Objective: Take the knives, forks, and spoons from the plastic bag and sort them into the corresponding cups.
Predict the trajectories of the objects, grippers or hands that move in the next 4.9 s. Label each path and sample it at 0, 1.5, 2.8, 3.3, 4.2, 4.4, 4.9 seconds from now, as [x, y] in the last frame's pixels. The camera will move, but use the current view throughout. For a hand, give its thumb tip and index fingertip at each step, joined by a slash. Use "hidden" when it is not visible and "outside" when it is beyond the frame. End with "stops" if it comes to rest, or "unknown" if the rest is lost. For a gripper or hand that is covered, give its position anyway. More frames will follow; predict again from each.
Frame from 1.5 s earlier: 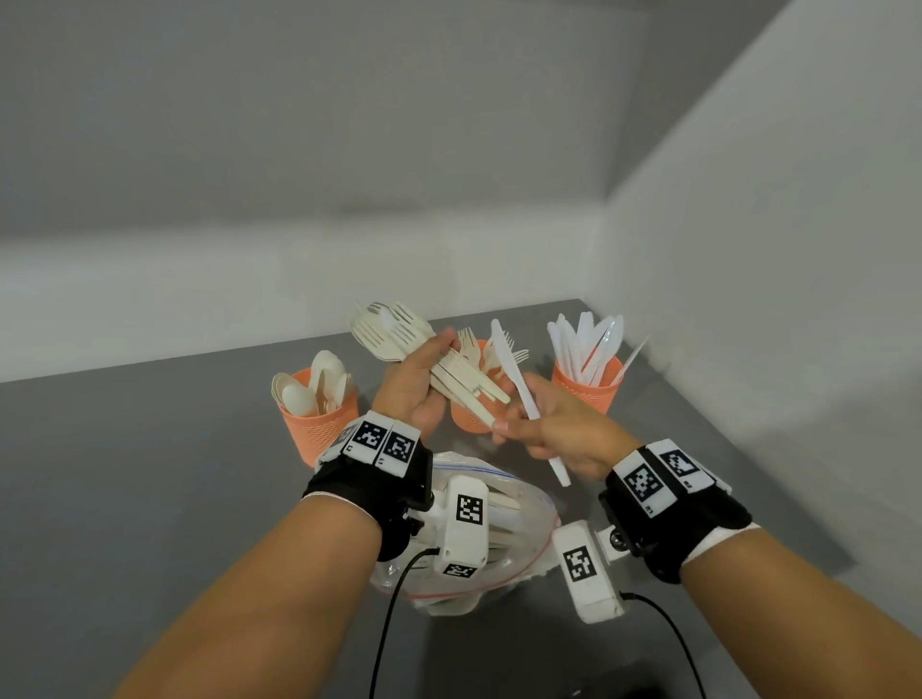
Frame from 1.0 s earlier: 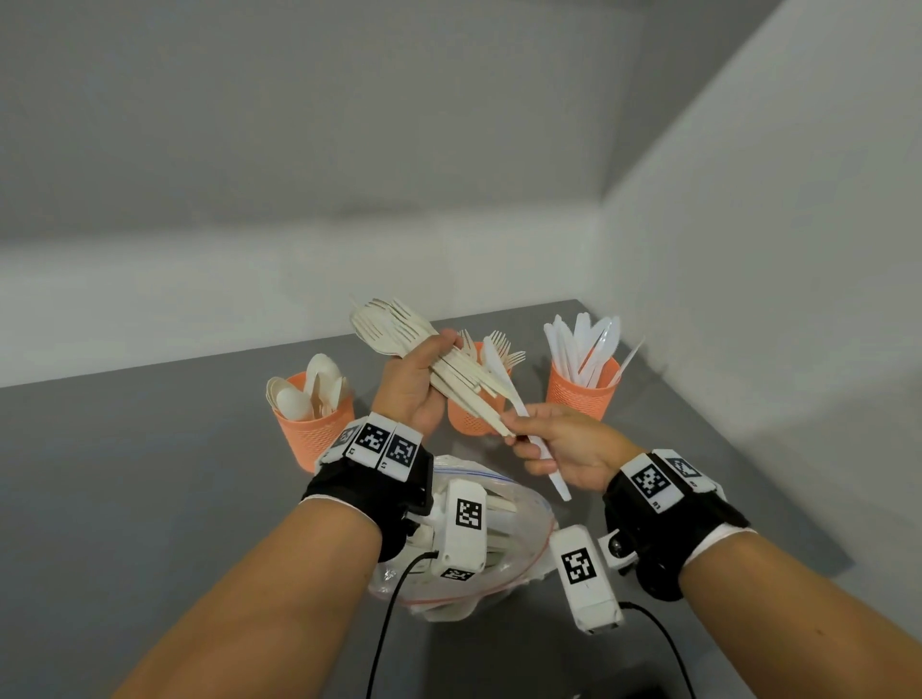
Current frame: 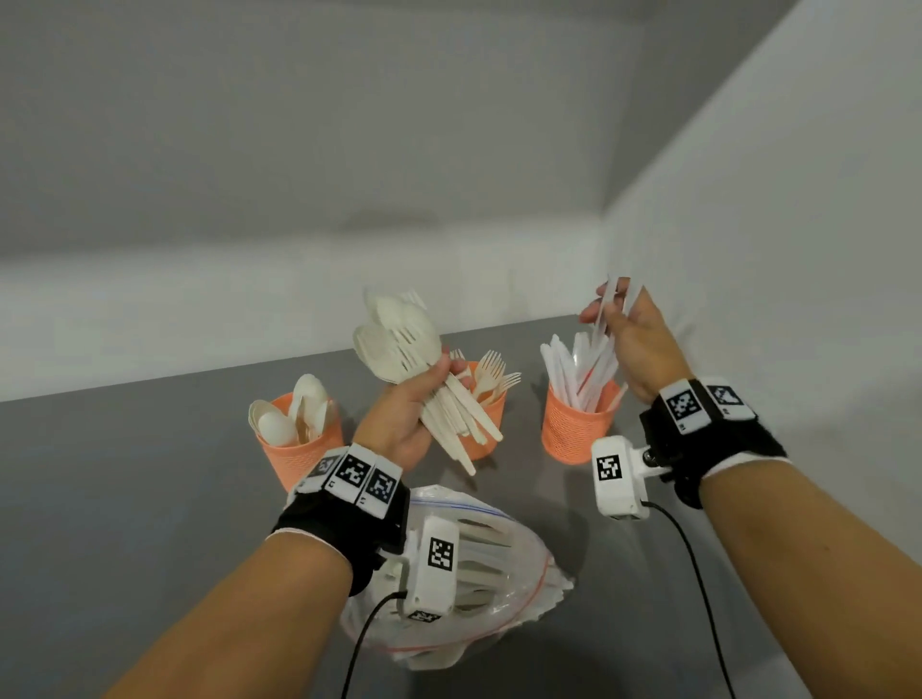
bunch of cream spoons and forks: [425, 378] [409, 397] [391, 395] [358, 391] stops
few cream plastic forks: hidden [461, 389] [460, 383] [513, 322] [464, 367] hidden hidden
left hand: [447, 358]/[453, 356] [458, 410]/[458, 385] [423, 377]/[436, 380] [390, 361]/[384, 375] [384, 381]/[392, 364] [380, 369]/[397, 360] [390, 376]/[397, 373]
right hand: [609, 301]/[597, 295] [438, 366]/[430, 382] [447, 359]/[437, 356] [504, 305]/[507, 297] [444, 370]/[450, 326] [424, 326]/[423, 309] [423, 354]/[413, 364]

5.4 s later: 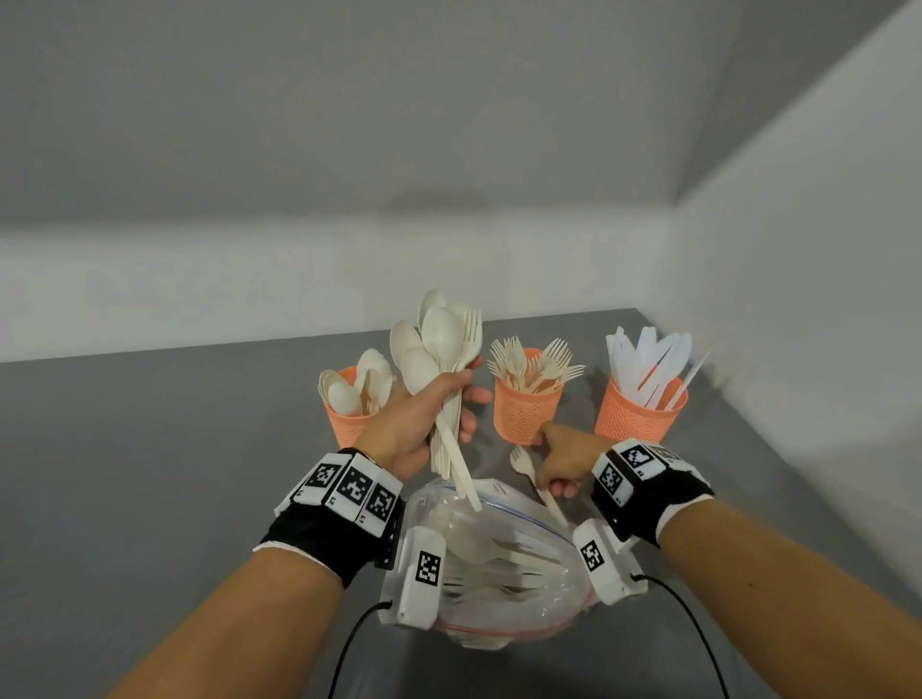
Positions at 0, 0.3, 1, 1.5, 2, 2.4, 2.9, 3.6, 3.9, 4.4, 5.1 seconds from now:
bunch of cream spoons and forks: [442, 383] [447, 381] [415, 376] [423, 382] [442, 372] [458, 364] [455, 352] [428, 344] [424, 360] [435, 366] [418, 322]
cream plastic fork: [540, 486] [567, 424] [608, 258] [555, 292] hidden hidden hidden hidden hidden hidden hidden
cream plastic fork: [467, 360] [471, 355] [565, 299] hidden hidden hidden hidden hidden hidden hidden hidden
cream plastic fork: hidden hidden hidden hidden hidden hidden hidden [573, 271] [534, 363] hidden hidden
left hand: [469, 369]/[486, 360] [474, 370]/[490, 358] [449, 357]/[450, 361] [455, 362]/[463, 366] [469, 369]/[474, 359] [491, 393]/[465, 358] [463, 376]/[447, 345] [446, 334]/[454, 348] [458, 349]/[455, 348] [454, 347]/[485, 367] [427, 351]/[434, 347]
right hand: [539, 489]/[534, 452] [556, 432]/[545, 438] [595, 267]/[589, 265] [546, 275]/[534, 283] [490, 290]/[498, 275] [448, 349]/[450, 321] [433, 313]/[453, 319] [609, 224]/[597, 221] [544, 350]/[539, 345] [451, 307]/[433, 298] [394, 302]/[386, 303]

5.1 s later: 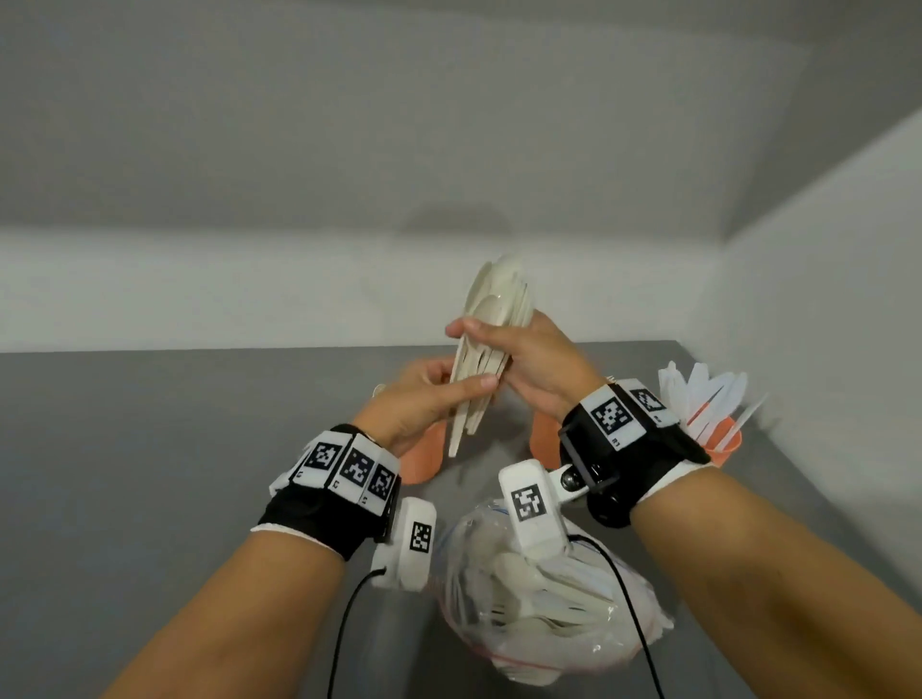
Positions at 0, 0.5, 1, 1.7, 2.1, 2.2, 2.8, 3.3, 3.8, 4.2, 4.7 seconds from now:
clear zip bag of cutlery: [547, 595] [547, 595] [547, 595] [547, 595] [543, 568] [540, 566] [533, 582] [528, 590] [527, 590] [523, 582] [540, 578]
bunch of cream spoons and forks: [486, 346] [451, 350] [446, 389] hidden hidden hidden hidden hidden hidden hidden hidden
bunch of mixed plastic cutlery: hidden hidden hidden hidden hidden hidden hidden [526, 592] [523, 585] [523, 572] [647, 491]
left hand: [492, 375]/[499, 372] [421, 431]/[397, 379] [410, 412]/[411, 359] [457, 391]/[462, 404] [489, 575]/[507, 525] [477, 570]/[502, 505] [485, 616]/[488, 501] [473, 636]/[478, 522] [464, 651]/[482, 527] [461, 600]/[481, 521] [472, 583]/[459, 577]
right hand: [464, 325]/[454, 325] [436, 325]/[442, 313] [439, 345]/[443, 312] [471, 392]/[469, 397] [553, 585]/[551, 536] [554, 595]/[551, 516] [555, 634]/[537, 529] [548, 628]/[542, 568] [538, 628]/[545, 573] [544, 601]/[530, 556] [610, 479]/[612, 469]

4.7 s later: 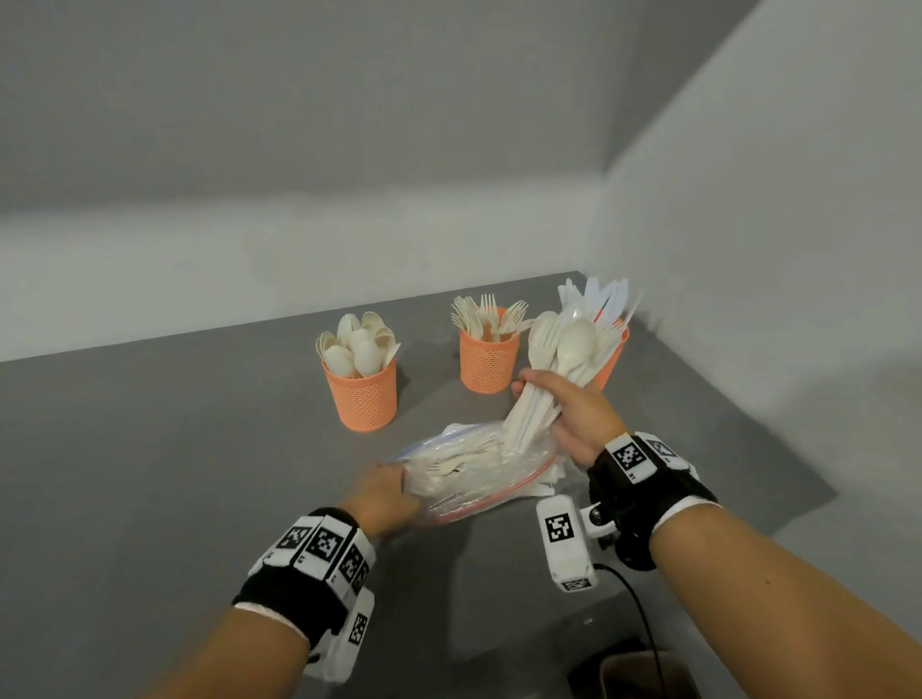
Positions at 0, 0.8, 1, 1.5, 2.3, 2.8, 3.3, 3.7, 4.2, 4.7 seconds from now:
bunch of mixed plastic cutlery: [552, 378] [498, 392] [488, 397] [479, 389] [463, 389] [467, 392] [469, 399] [468, 392] [463, 373] [469, 364]
few white plastic knives: hidden hidden hidden [504, 387] [520, 365] [501, 346] [512, 347] [493, 344] [509, 358] [529, 324]
left hand: [423, 491]/[411, 490] [528, 418]/[538, 382] [524, 400]/[534, 394] [510, 393]/[526, 383] [496, 392]/[499, 372] [506, 406]/[515, 378] [508, 405]/[513, 374] [506, 397]/[512, 362] [492, 363]/[509, 363] [506, 374]/[496, 341]
right hand: [522, 375]/[523, 366] [464, 377]/[465, 365] [470, 372]/[467, 397] [501, 372]/[496, 378] [501, 358]/[481, 355] [477, 370]/[484, 370] [494, 375]/[492, 359] [482, 368]/[483, 385] [503, 348]/[486, 355] [488, 322]/[489, 329]

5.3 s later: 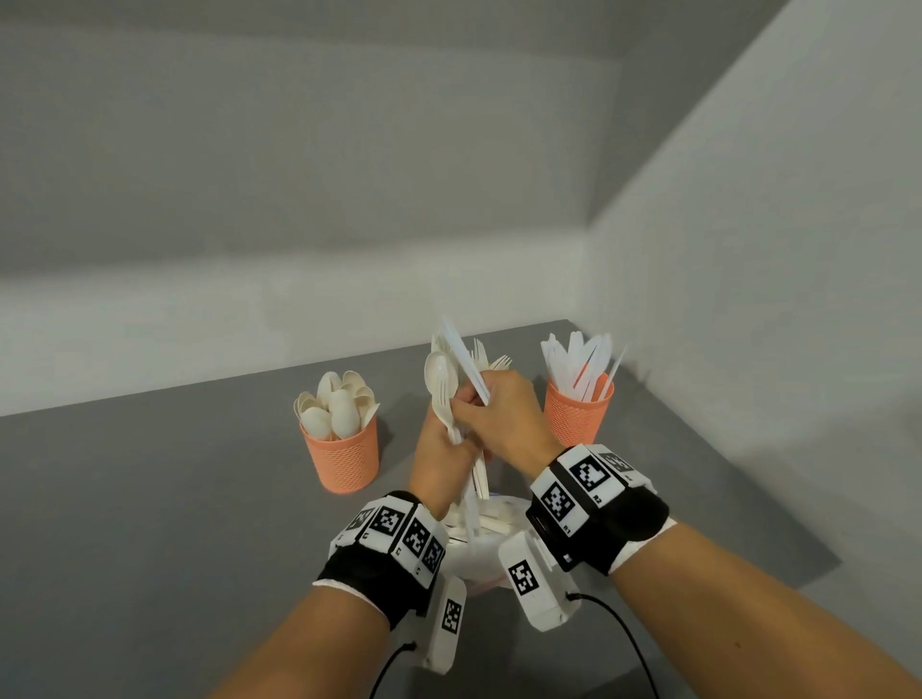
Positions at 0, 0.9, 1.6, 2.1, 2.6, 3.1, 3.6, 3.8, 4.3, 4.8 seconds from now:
bunch of mixed plastic cutlery: [454, 411] [445, 386] [419, 359] [435, 395] [451, 417] [451, 419] [453, 405] [452, 407] [455, 405] [433, 405]
few white plastic knives: [473, 372] [584, 336] hidden hidden hidden hidden hidden hidden hidden hidden
white plastic knife: hidden [471, 504] [492, 443] [519, 291] [513, 287] [641, 247] [611, 301] [586, 337] hidden hidden
white plastic knife: hidden hidden hidden [434, 314] [468, 344] [572, 299] hidden hidden hidden hidden
left hand: [487, 426]/[490, 391] [477, 388]/[482, 388] [448, 347]/[452, 340] [472, 427]/[468, 415] [490, 462]/[481, 446] [487, 433]/[483, 428] [488, 407]/[499, 401] [484, 413]/[500, 409] [488, 398]/[498, 401] [466, 391]/[475, 392]
right hand: [453, 400]/[458, 409] [571, 334]/[577, 327] [478, 452]/[451, 430] [476, 294]/[462, 310] [472, 302]/[475, 322] [613, 237]/[607, 259] [597, 289]/[597, 297] [575, 321]/[577, 319] [468, 376]/[472, 384] [489, 330]/[484, 336]

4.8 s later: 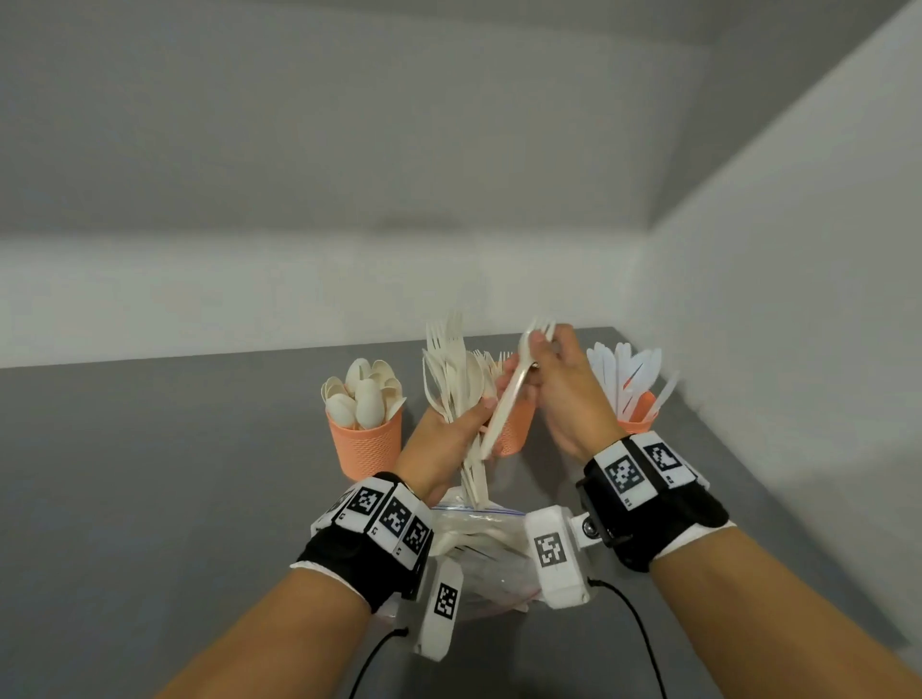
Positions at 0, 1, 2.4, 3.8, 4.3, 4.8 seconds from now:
bunch of mixed plastic cutlery: [460, 406] [452, 443] [399, 423] [423, 408] [417, 418] [397, 406]
bunch of cream plastic forks: [513, 386] [501, 359] [559, 310] hidden hidden hidden
cream plastic fork: hidden hidden hidden [431, 364] [510, 278] [510, 381]
left hand: [496, 396]/[506, 398] [498, 453]/[488, 463] [428, 402]/[422, 413] [448, 413]/[450, 393] [445, 420]/[448, 408] [420, 393]/[427, 398]
right hand: [528, 334]/[522, 340] [472, 331]/[469, 348] [550, 272]/[555, 275] [412, 353]/[418, 336] [550, 218]/[534, 218] [513, 365]/[510, 360]

